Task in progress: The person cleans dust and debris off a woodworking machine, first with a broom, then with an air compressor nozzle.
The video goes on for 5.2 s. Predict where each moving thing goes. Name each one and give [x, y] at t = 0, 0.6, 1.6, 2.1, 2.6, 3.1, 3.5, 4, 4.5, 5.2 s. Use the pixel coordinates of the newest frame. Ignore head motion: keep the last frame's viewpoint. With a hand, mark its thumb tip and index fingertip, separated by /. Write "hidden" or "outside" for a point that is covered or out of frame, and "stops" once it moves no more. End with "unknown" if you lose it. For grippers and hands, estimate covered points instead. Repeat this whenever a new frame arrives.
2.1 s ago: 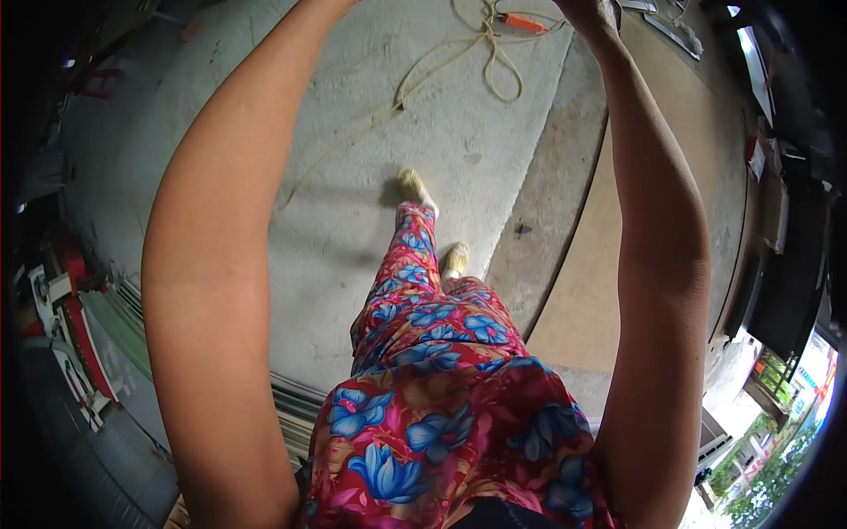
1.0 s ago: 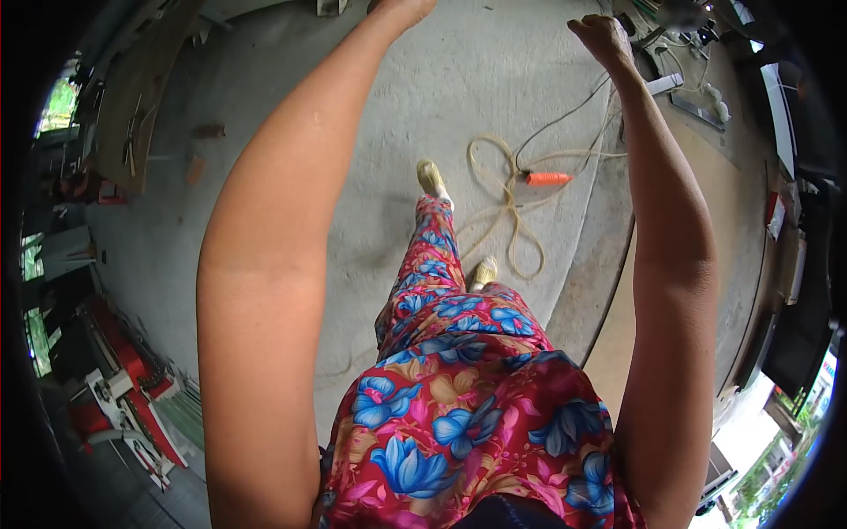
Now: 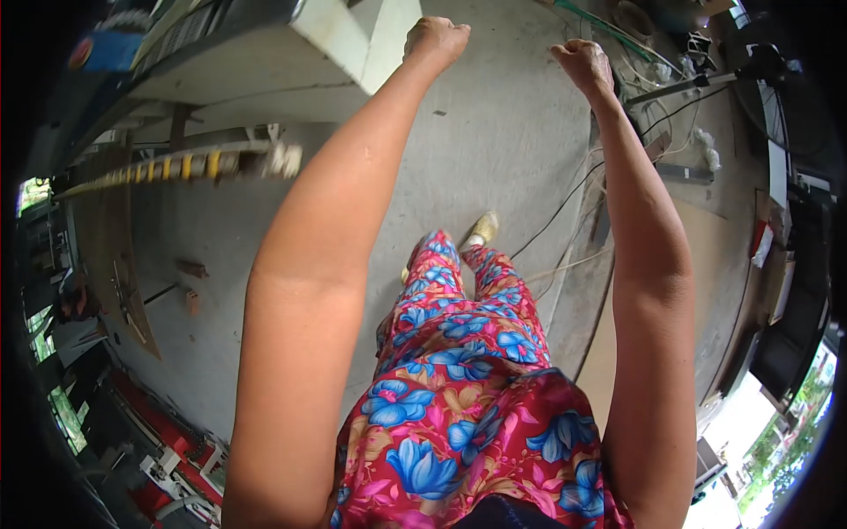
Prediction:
straw broom with green handle: [611, 32] [611, 32] [611, 32] [625, 28] outside outside outside outside [562, 9] outside
left hand: [464, 29]/[453, 38] outside outside outside outside outside outside outside outside outside
right hand: [557, 51]/[561, 59] outside outside/[597, 1] [590, 7]/[593, 9] outside outside outside outside outside outside

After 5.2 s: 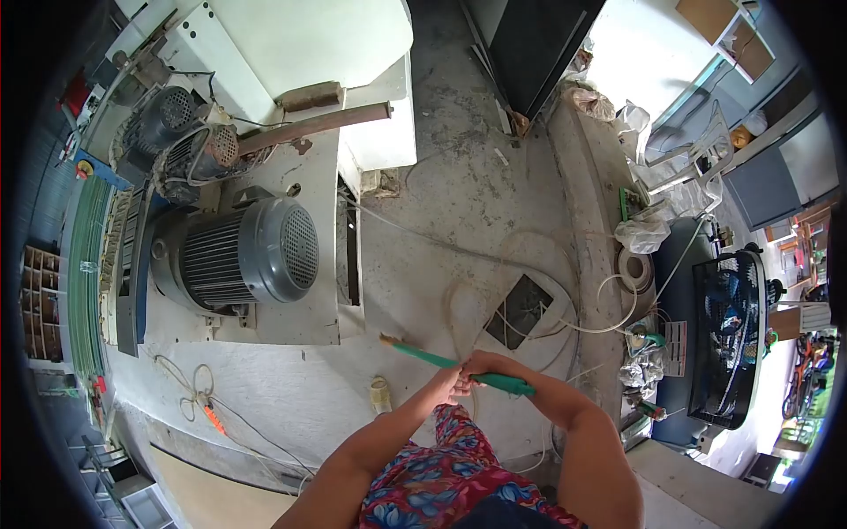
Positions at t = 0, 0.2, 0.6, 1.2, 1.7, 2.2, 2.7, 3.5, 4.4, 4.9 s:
straw broom with green handle: [437, 360] [458, 298] [455, 326] [412, 280] [458, 271] [467, 244] [465, 213] [465, 219] [484, 141] [480, 125]
left hand: [466, 361]/[465, 375] [470, 349]/[473, 362] [485, 346]/[498, 361] [455, 281]/[454, 282] [505, 276]/[510, 280] [508, 271]/[512, 274] [491, 253]/[480, 252] [457, 263]/[446, 244] [489, 180]/[472, 165] [498, 164]/[474, 148]
right hand: [464, 376]/[468, 377] [473, 335]/[476, 335] [481, 344]/[481, 338] [432, 292]/[434, 291] [480, 286]/[484, 288] [486, 273]/[492, 264] [472, 237]/[474, 241] [464, 235]/[454, 243] [484, 156]/[479, 164] [483, 142]/[481, 147]

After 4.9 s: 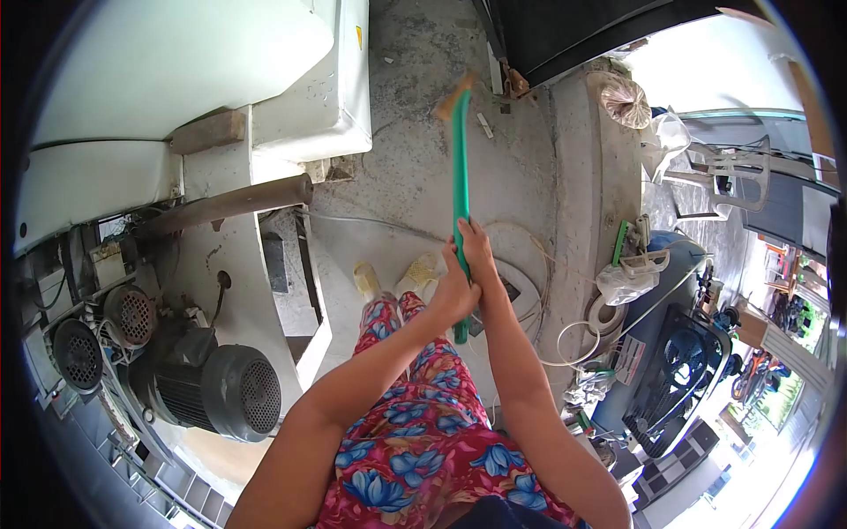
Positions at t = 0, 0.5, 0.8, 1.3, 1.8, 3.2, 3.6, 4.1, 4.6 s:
straw broom with green handle: [461, 183] [505, 207] [543, 229] [575, 238] [620, 229] [637, 312] [618, 285] [595, 278] [551, 289]
left hand: [475, 284]/[446, 242] [516, 317]/[490, 279] [547, 287]/[538, 271] [518, 289]/[519, 290] [495, 288]/[495, 283] [523, 311]/[523, 305] [565, 249]/[562, 244] [606, 220]/[610, 214] [603, 212]/[606, 205]
right hand: [461, 221]/[458, 226] [505, 258]/[501, 256] [528, 249]/[530, 249] [558, 379]/[563, 370] [594, 264]/[589, 263] [560, 393]/[558, 382] [549, 362]/[554, 362] [549, 348]/[549, 351] [499, 350]/[497, 352]

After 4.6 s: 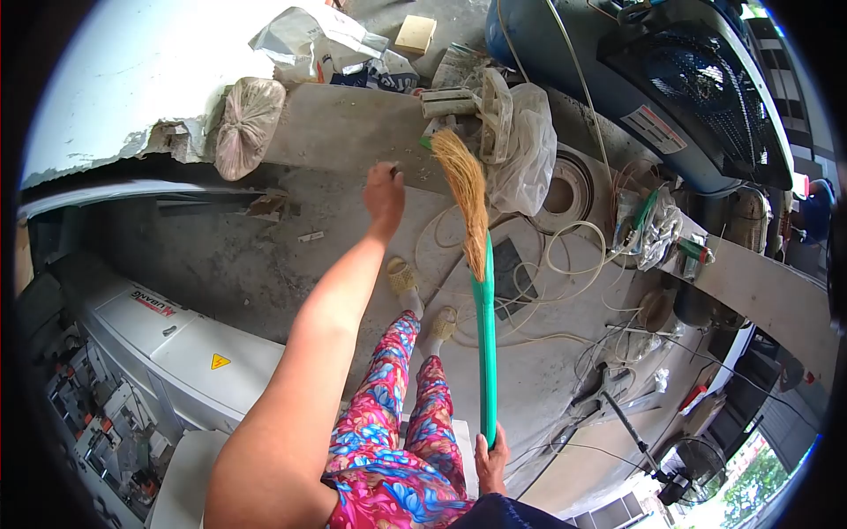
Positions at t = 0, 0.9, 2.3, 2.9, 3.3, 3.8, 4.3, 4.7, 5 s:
straw broom with green handle: [484, 291] [424, 270] [558, 388] [611, 335] [602, 309] [600, 327] [597, 356] [592, 374] [589, 377]
small dark metal piece: [394, 171] [313, 341] [376, 344] [388, 227] [392, 160] stops
coiled cream air hose: [576, 249] [576, 249] [576, 249] [576, 249] [576, 249] [576, 249] [582, 261] [612, 283] [600, 276]
left hand: [400, 175]/[390, 169] [319, 340]/[310, 338] [383, 356]/[375, 352] [393, 235]/[387, 232] [400, 165]/[393, 160] [528, 225]/[513, 231] [555, 240]/[539, 240] [585, 270]/[584, 270] [576, 265]/[571, 261]
right hand: [478, 436]/[489, 425] [442, 373]/[464, 338] [548, 475]/[560, 453] [554, 458]/[571, 437] [538, 427]/[558, 411] [534, 429]/[551, 417] [527, 444]/[540, 436] [520, 454]/[533, 447] [517, 455]/[529, 448]

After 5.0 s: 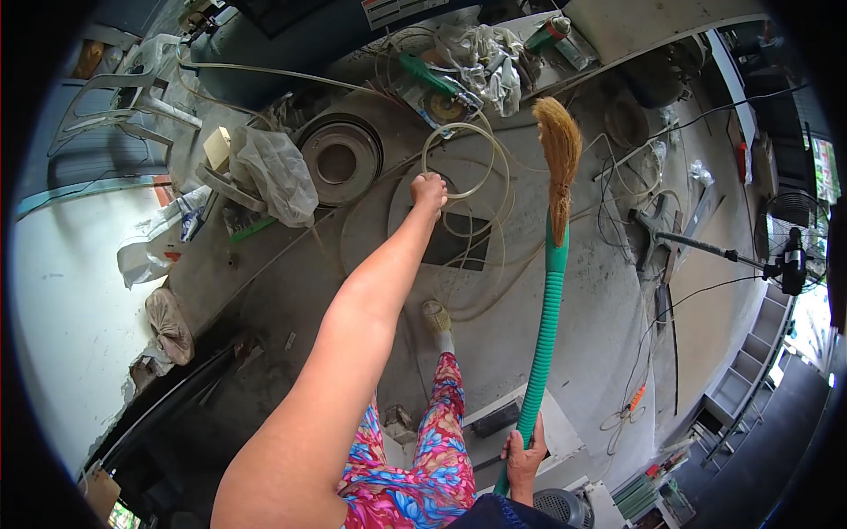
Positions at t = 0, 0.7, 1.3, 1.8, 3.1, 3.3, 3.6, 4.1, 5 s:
straw broom with green handle: [555, 275] [524, 257] [528, 253] [535, 246] [549, 318] [448, 337] [483, 362] [339, 286] [345, 220]
roll of brown edge banding: [336, 161] [336, 161] [340, 166] [389, 193] [318, 268] [315, 301] [236, 320] [191, 301] [204, 288]
left hand: [440, 173]/[437, 173] [334, 183]/[344, 201] [339, 184]/[344, 200] [380, 209]/[379, 215] [268, 260]/[294, 258] [255, 280]/[280, 266] [203, 317]/[226, 307] [173, 330]/[180, 313] [203, 320]/[220, 320]
right hand: [513, 431]/[534, 409] [506, 421]/[524, 397] [511, 424]/[531, 399] [527, 427]/[541, 409] [601, 450]/[611, 427] [558, 463]/[566, 439] [572, 451]/[577, 431] [459, 441]/[462, 412] [424, 365]/[429, 321]

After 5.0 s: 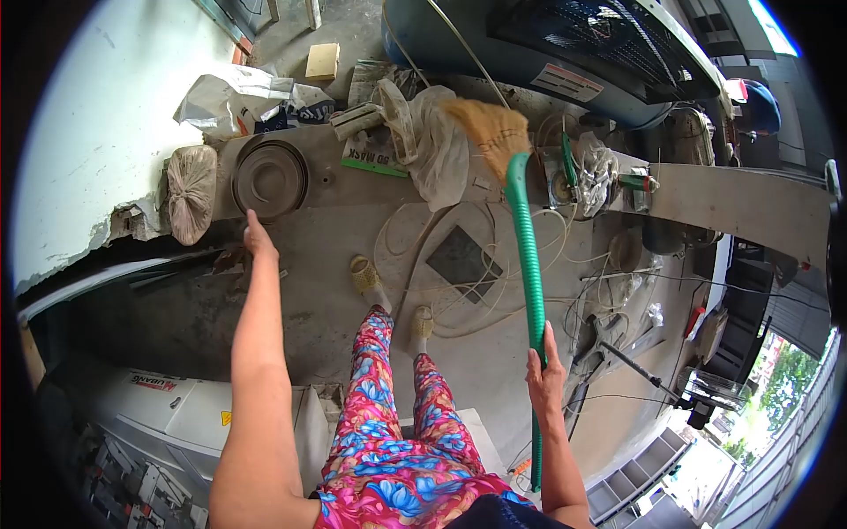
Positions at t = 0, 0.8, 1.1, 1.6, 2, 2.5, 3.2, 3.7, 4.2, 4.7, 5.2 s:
straw broom with green handle: [524, 231] [576, 288] [565, 295] [566, 295] [565, 298] [563, 298] [557, 295] [554, 295] [555, 295] [539, 284] [562, 285]
bunch of small screws: [504, 196] [504, 196] [504, 196] [517, 195] [509, 193] [504, 183] [495, 183] [502, 200] [506, 201] [479, 234] [428, 343]
left hand: [247, 210]/[258, 221] [489, 218]/[489, 213] [489, 190]/[494, 178] [512, 193]/[512, 186] [506, 192]/[507, 185] [501, 180]/[499, 176] [493, 188]/[489, 181] [502, 192]/[502, 190] [505, 203]/[501, 197] [479, 228]/[479, 231] [420, 330]/[428, 328]
right hand: [532, 354]/[550, 326] [551, 402]/[560, 382] [531, 405]/[540, 389] [532, 399]/[541, 384] [534, 399]/[543, 385] [532, 398]/[541, 384] [528, 397]/[537, 383] [525, 397]/[534, 383] [523, 397]/[534, 382] [525, 388]/[533, 369] [558, 353]/[577, 326]

